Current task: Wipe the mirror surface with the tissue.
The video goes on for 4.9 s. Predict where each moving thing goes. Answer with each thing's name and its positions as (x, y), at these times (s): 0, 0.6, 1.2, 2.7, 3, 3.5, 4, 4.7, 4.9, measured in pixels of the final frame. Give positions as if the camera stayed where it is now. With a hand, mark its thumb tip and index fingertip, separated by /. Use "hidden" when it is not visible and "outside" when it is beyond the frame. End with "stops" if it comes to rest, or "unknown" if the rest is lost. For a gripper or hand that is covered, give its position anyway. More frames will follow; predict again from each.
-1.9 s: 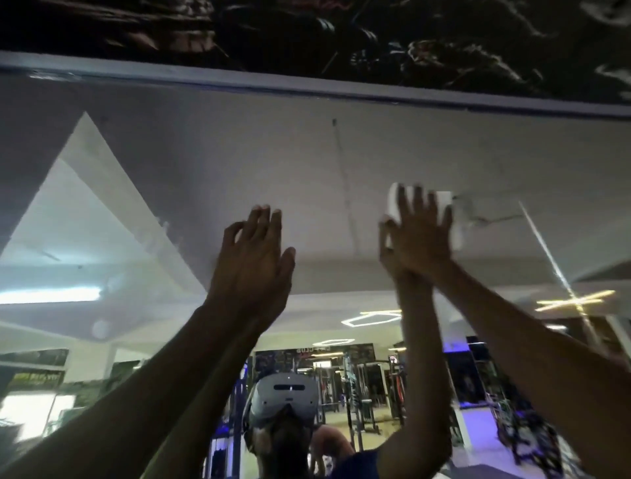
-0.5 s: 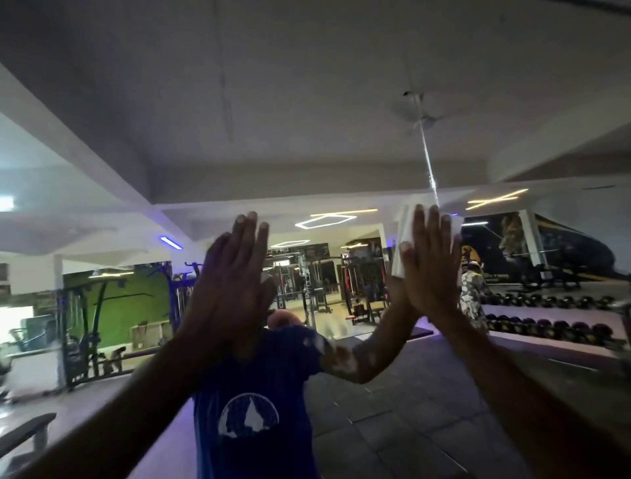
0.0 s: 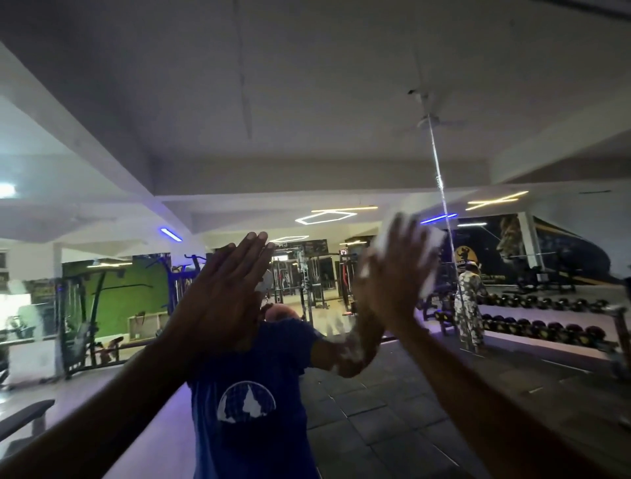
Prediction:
white tissue: (402, 259) (358, 349) (426, 352) (366, 300) (351, 398) (339, 354) (351, 329) (265, 398) (342, 322)
left hand: (262, 290)/(263, 249) (279, 318)/(267, 275) (296, 369)/(285, 323) (205, 399)/(181, 351) (207, 404)/(181, 356) (217, 403)/(191, 356) (183, 415)/(156, 367) (150, 426)/(124, 373) (150, 425)/(124, 373)
right hand: (378, 243)/(408, 214) (333, 375)/(332, 325) (405, 354)/(405, 312) (330, 307)/(350, 264) (310, 413)/(319, 360) (300, 375)/(307, 325) (310, 338)/(327, 294) (219, 421)/(231, 361) (316, 336)/(318, 290)

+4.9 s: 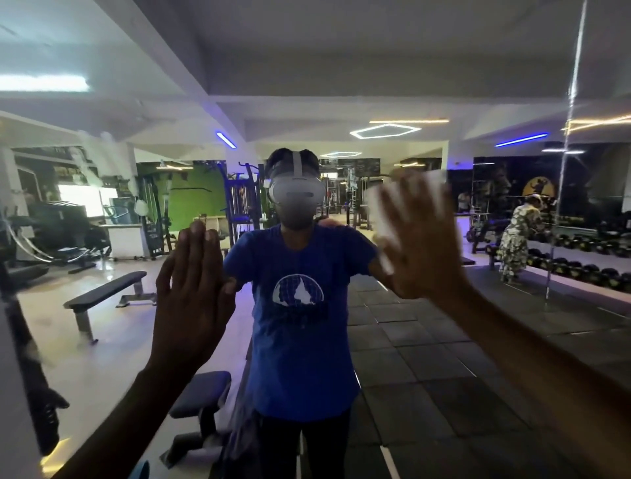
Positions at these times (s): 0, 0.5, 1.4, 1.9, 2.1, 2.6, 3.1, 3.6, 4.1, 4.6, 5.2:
white tissue: (410, 215) (380, 131) (324, 147) (345, 85) (316, 59) (223, 32) outside outside outside outside (144, 8)
left hand: (228, 278)/(205, 232) (184, 258)/(159, 216) (139, 216)/(121, 166) (153, 139)/(134, 87) (155, 140)/(135, 89) (90, 72)/(85, 33) outside outside outside outside outside
right hand: (380, 227)/(390, 179) (341, 137)/(357, 83) (288, 169)/(283, 110) (311, 96)/(323, 38) (273, 42)/outside (191, 49)/outside outside outside outside outside (90, 32)/outside

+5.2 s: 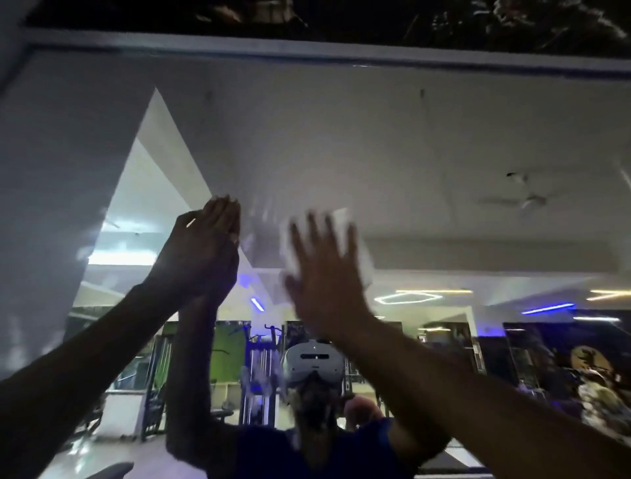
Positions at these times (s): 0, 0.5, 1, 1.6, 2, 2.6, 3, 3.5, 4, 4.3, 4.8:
white tissue: (327, 253) (232, 221) (230, 268) (281, 244) (246, 270) (322, 217) (324, 204) (332, 185) (324, 153) (228, 180) (211, 283)
left hand: (230, 239)/(230, 216) (154, 238)/(157, 213) (143, 247)/(147, 210) (134, 262)/(146, 227) (132, 273)/(149, 236) (131, 279)/(141, 241) (134, 251)/(140, 216) (168, 232)/(169, 203) (170, 192)/(165, 167) (164, 193)/(166, 172) (139, 240)/(141, 211)
right hand: (286, 269)/(297, 221) (194, 234)/(209, 195) (191, 285)/(202, 233) (261, 251)/(263, 204) (228, 289)/(218, 242) (273, 218)/(312, 184) (286, 199)/(317, 174) (291, 188)/(321, 154) (290, 161)/(308, 132) (188, 194)/(195, 161) (165, 309)/(172, 255)

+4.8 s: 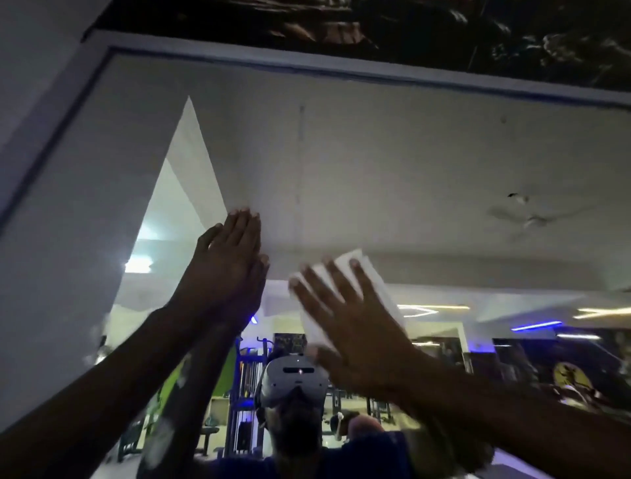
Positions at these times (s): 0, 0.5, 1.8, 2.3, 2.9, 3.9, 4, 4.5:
white tissue: (349, 304) (343, 365) (518, 334) (463, 365) (494, 328) (574, 324) (573, 334) (587, 288)
left hand: (260, 256)/(251, 225) (251, 306)/(239, 265) (263, 419)/(263, 356) (260, 420)/(262, 355) (267, 421)/(262, 356) (327, 371)/(305, 318) (358, 360)/(338, 309) (404, 341)/(388, 291)
right hand: (305, 332)/(300, 273) (291, 404)/(285, 329) (479, 333)/(480, 286) (424, 373)/(430, 315) (449, 319)/(472, 276) (531, 331)/(540, 281) (513, 328)/(543, 287) (535, 280)/(562, 246)

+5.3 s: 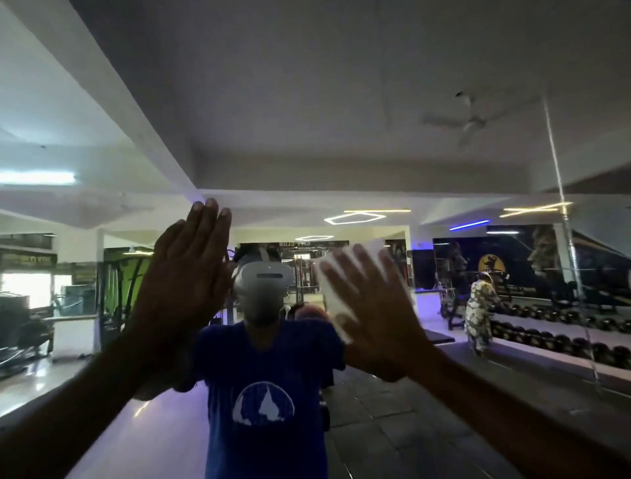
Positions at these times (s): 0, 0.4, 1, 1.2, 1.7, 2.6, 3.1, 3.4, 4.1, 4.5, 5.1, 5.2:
white tissue: (363, 288) (345, 330) (368, 408) (448, 316) (465, 259) (201, 341) (255, 277) (130, 379) (245, 245) (172, 328) (234, 243) (227, 282)
left hand: (228, 256)/(220, 214) (275, 290)/(264, 243) (280, 372)/(275, 322) (271, 379)/(269, 328) (220, 356)/(213, 307) (4, 397)/(14, 334) outside (19, 320)/outside (8, 323)/outside (50, 320)/(38, 265) (84, 293)/(67, 234) (93, 300)/(80, 243)
right hand: (344, 298)/(340, 252) (302, 355)/(308, 299) (344, 421)/(344, 365) (421, 311)/(447, 281) (435, 248)/(469, 226) (171, 375)/(155, 318) (216, 279)/(252, 234) (84, 428)/(73, 356) (216, 267)/(224, 209) (138, 340)/(158, 281) (201, 240)/(242, 204) (191, 287)/(230, 245)

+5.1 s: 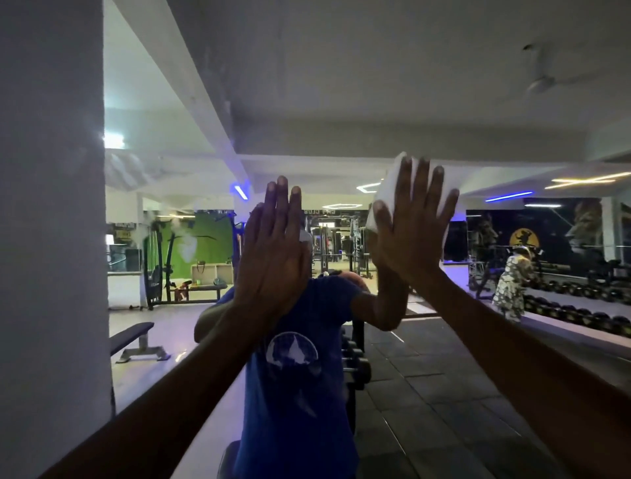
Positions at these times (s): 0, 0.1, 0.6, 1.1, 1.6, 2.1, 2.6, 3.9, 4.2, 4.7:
white tissue: (408, 201) (408, 235) (401, 244) (408, 323) (439, 187) (456, 207) (431, 207) (437, 247) (394, 243) (406, 203)
left hand: (303, 238)/(290, 190) (306, 244)/(293, 198) (305, 252)/(291, 207) (305, 255)/(291, 206) (302, 255)/(291, 207) (282, 257)/(282, 215) (261, 262)/(265, 221) (276, 273)/(264, 227) (280, 279)/(266, 234) (303, 281)/(288, 240)
right hand: (382, 198)/(412, 167) (378, 238)/(406, 203) (366, 246)/(397, 209) (396, 330)/(435, 269) (441, 216)/(455, 186) (411, 193)/(458, 174) (400, 206)/(433, 171) (390, 258)/(428, 218) (358, 264)/(370, 212) (364, 222)/(386, 171)

